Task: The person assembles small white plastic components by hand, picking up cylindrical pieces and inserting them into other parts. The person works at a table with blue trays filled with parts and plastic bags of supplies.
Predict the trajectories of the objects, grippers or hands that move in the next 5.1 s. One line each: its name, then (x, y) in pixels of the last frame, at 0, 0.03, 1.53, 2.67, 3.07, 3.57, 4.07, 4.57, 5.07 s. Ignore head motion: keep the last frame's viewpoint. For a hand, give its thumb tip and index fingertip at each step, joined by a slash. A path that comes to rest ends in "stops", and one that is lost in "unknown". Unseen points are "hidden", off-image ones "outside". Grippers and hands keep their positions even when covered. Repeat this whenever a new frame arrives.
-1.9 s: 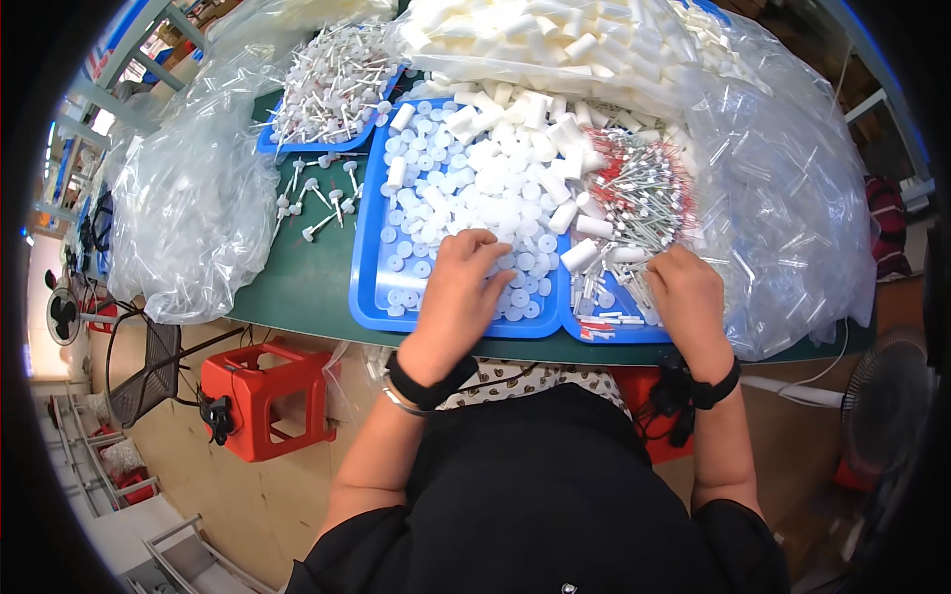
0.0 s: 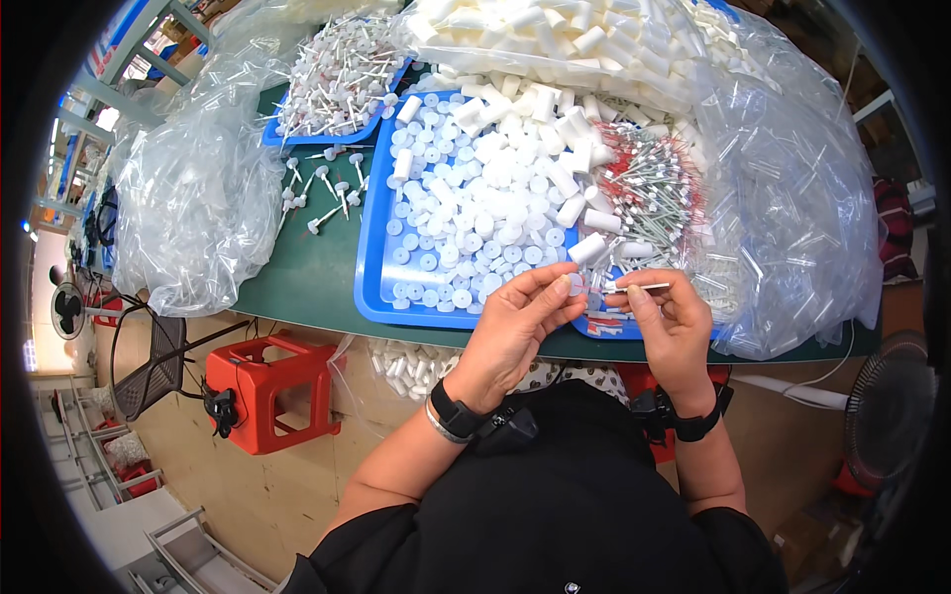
translucent round cap: (574, 284) (574, 284) (550, 269) (717, 285) (723, 247) (716, 262) (665, 258) (658, 317) (571, 264)
white pin with red wire tip: (636, 287) (636, 287) (577, 290) (728, 307) (734, 271) (720, 291) (675, 291) (653, 347) (592, 291)
clear plastic bag of tubes: (783, 208) (783, 208) (783, 208) (783, 208) (789, 211) (793, 220) (796, 227) (798, 211) (799, 216)
left hand: (559, 280)/(573, 269) (560, 280)/(574, 269) (534, 261)/(556, 260) (712, 268)/(722, 285) (718, 229)/(728, 243) (715, 244)/(722, 260) (664, 252)/(674, 258) (662, 312)/(661, 315) (555, 251)/(578, 257)
right hand: (634, 292)/(630, 284) (634, 292)/(630, 284) (689, 314)/(687, 309) (735, 327)/(733, 319) (727, 312)/(728, 294) (698, 305)/(700, 278) (672, 290)/(678, 274) (737, 284)/(738, 251) (670, 300)/(661, 289)

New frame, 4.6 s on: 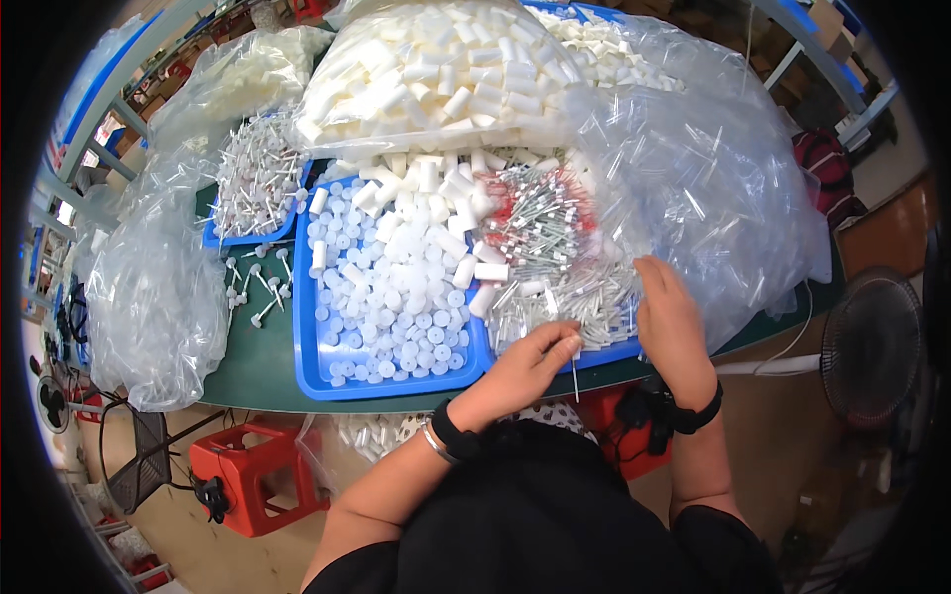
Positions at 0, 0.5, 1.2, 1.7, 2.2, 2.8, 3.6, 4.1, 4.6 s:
translucent round cap: (574, 347) (469, 321) (482, 323) (512, 337) (420, 310) hidden hidden hidden hidden
white pin with red wire tip: (575, 377) (493, 341) (511, 332) (531, 340) (445, 316) hidden hidden hidden hidden
small clear tube: hidden hidden (543, 338) (537, 341) (451, 318) hidden hidden hidden hidden
left hand: (574, 343)/(579, 345) (449, 313)/(476, 313) (465, 324)/(486, 313) (497, 338)/(510, 323) (407, 314)/(421, 297) (448, 333)/(438, 302) (523, 337)/(538, 308) (498, 264)/(508, 244) (433, 192)/(424, 169)
right hand: (651, 295)/(643, 264) (585, 328)/(574, 320) (552, 342)/(549, 328) (536, 344)/(535, 333) (534, 318)/(532, 302) (578, 285)/(570, 277) (570, 315)/(562, 302) (549, 246)/(542, 230) (562, 204)/(556, 188)

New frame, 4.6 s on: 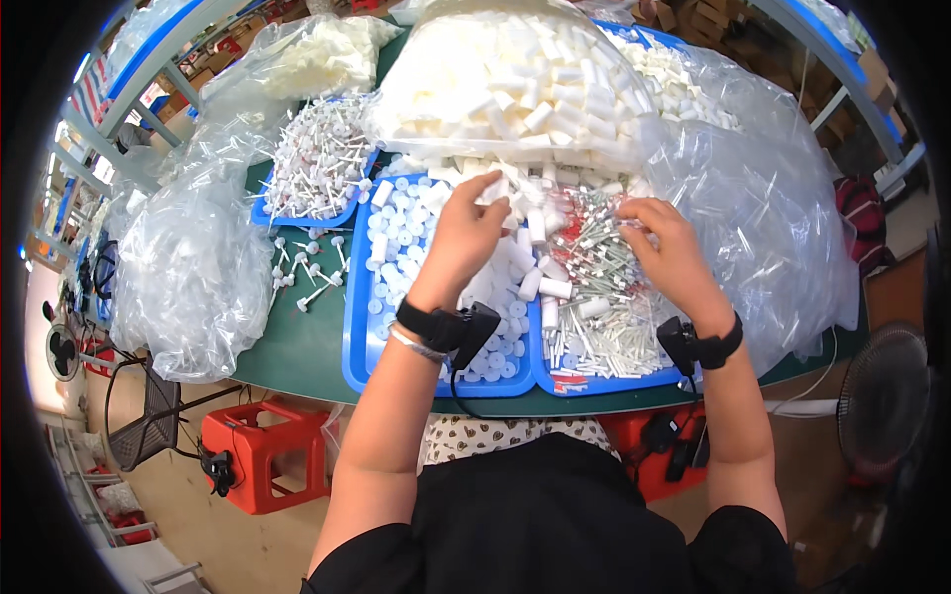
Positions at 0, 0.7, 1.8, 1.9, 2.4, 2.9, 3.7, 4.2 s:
white pin with red wire tip: hidden hidden hidden hidden (625, 319) (616, 328) (612, 328) (606, 336)
left hand: (506, 201)/(498, 177) (445, 328)/(443, 310) (496, 317)/(490, 307) (500, 320)/(491, 310) (545, 344)/(555, 332) (538, 338)/(566, 341) (531, 333)/(559, 336) (543, 339)/(561, 336)
right hand: (630, 230)/(625, 214) (605, 326)/(604, 323) (615, 338)/(609, 335) (619, 330)/(612, 325) (623, 323)/(621, 316) (622, 330)/(614, 323) (612, 333)/(607, 325) (601, 342)/(599, 335)

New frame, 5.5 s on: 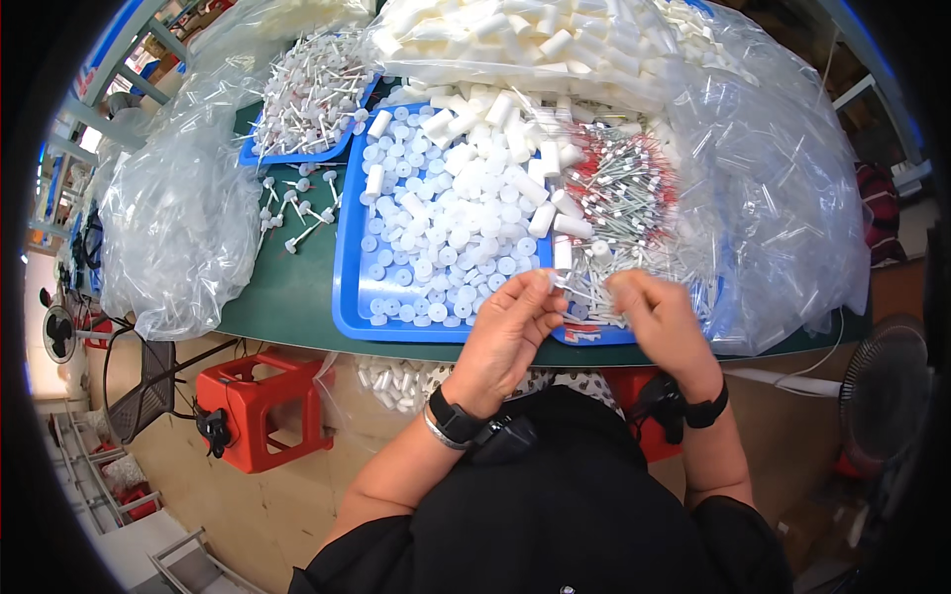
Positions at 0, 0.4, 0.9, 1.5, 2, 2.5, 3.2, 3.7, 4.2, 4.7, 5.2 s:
translucent round cap: (548, 278) (547, 278) (541, 270) (569, 285) hidden hidden hidden hidden hidden hidden hidden
translucent round cap: hidden hidden hidden hidden hidden hidden (529, 268) (544, 283) (548, 284) (565, 293) (566, 288)
white pin with red wire tip: hidden hidden hidden hidden hidden hidden (594, 278) (584, 290) (588, 290) (580, 296) (579, 293)
left hand: (535, 277)/(555, 277) (532, 274)/(551, 278) (529, 270)/(546, 272) (560, 286)/(573, 283) (314, 215)/(326, 202) (518, 283)/(519, 252) (526, 275)/(526, 272) (531, 287)/(542, 268) (533, 284)/(548, 269) (551, 293)/(569, 285) (546, 285)/(565, 285)
right hand: (617, 290)/(616, 293) (628, 294)/(632, 290) (614, 301)/(617, 291) (601, 295)/(592, 302) (630, 266)/(630, 258) (594, 258)/(599, 255) (608, 290)/(610, 280) (606, 298)/(611, 292) (606, 298)/(614, 293) (590, 303)/(594, 299) (590, 297)/(588, 295)

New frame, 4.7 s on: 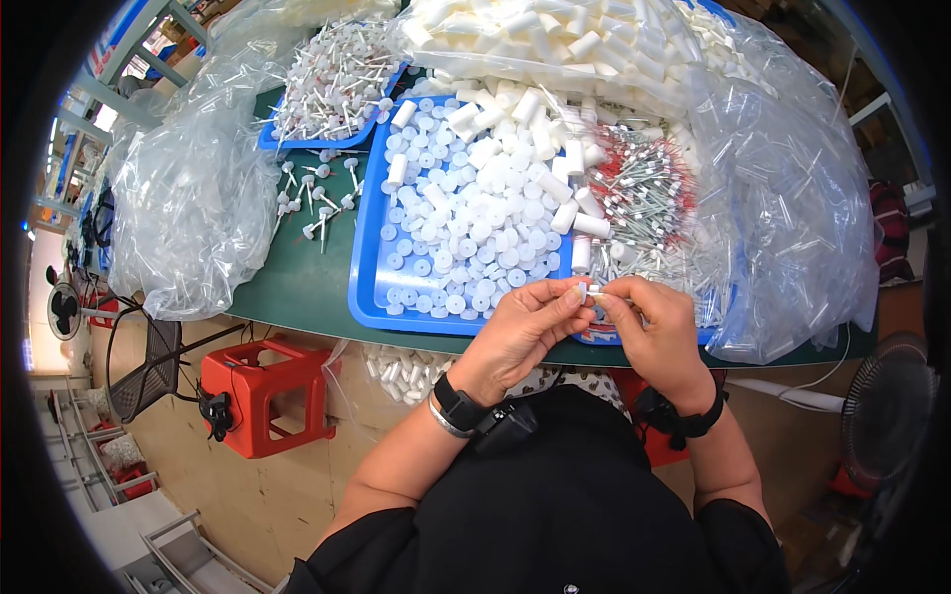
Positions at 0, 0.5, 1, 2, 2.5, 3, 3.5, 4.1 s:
translucent round cap: (582, 291) (583, 286) (558, 270) (554, 267) (580, 280) (568, 281) hidden hidden
white pin with red wire tip: (597, 294) (597, 292) (586, 286) (583, 278) (598, 288) (584, 290) hidden hidden
small clear tube: hidden hidden hidden (614, 288) (603, 291) (590, 293) hidden hidden
left hand: (569, 290)/(586, 284) (565, 282)/(583, 283) (544, 267)/(560, 265) (544, 267)/(558, 258) (571, 283)/(583, 269) (558, 285)/(572, 275) (355, 198)/(368, 186) (539, 256)/(543, 233)
right hand: (607, 302)/(611, 298) (607, 296)/(605, 294) (631, 293)/(633, 296) (625, 296)/(629, 287) (613, 292)/(610, 300) (593, 300)/(594, 285) (630, 245)/(634, 229) (665, 233)/(664, 238)

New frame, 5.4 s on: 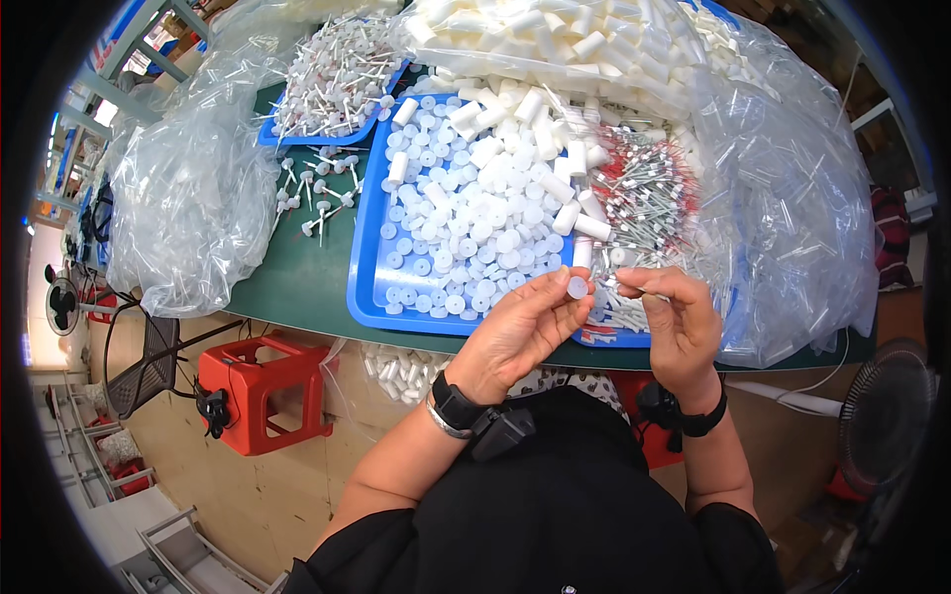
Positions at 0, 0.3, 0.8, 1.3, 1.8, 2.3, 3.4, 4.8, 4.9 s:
translucent round cap: (576, 287) (575, 287) (579, 288) (585, 288) (588, 290) (553, 269) (591, 288) hidden hidden
white pin with red wire tip: (636, 288) (636, 291) (636, 289) (603, 293) (598, 296) (583, 291) (604, 294) hidden hidden
left hand: (559, 272)/(584, 274) (556, 272)/(583, 277) (561, 273)/(585, 275) (574, 283)/(589, 276) (580, 289)/(600, 290) (538, 261)/(558, 259) (583, 292)/(594, 276) (514, 187)/(538, 177) (526, 202)/(550, 195)
right hand: (648, 295)/(650, 281) (645, 297)/(651, 285) (653, 296)/(651, 281) (618, 301)/(618, 288) (608, 308)/(609, 295) (624, 313)/(630, 307) (612, 300)/(610, 303) (546, 436)/(557, 374) (549, 451)/(564, 395)

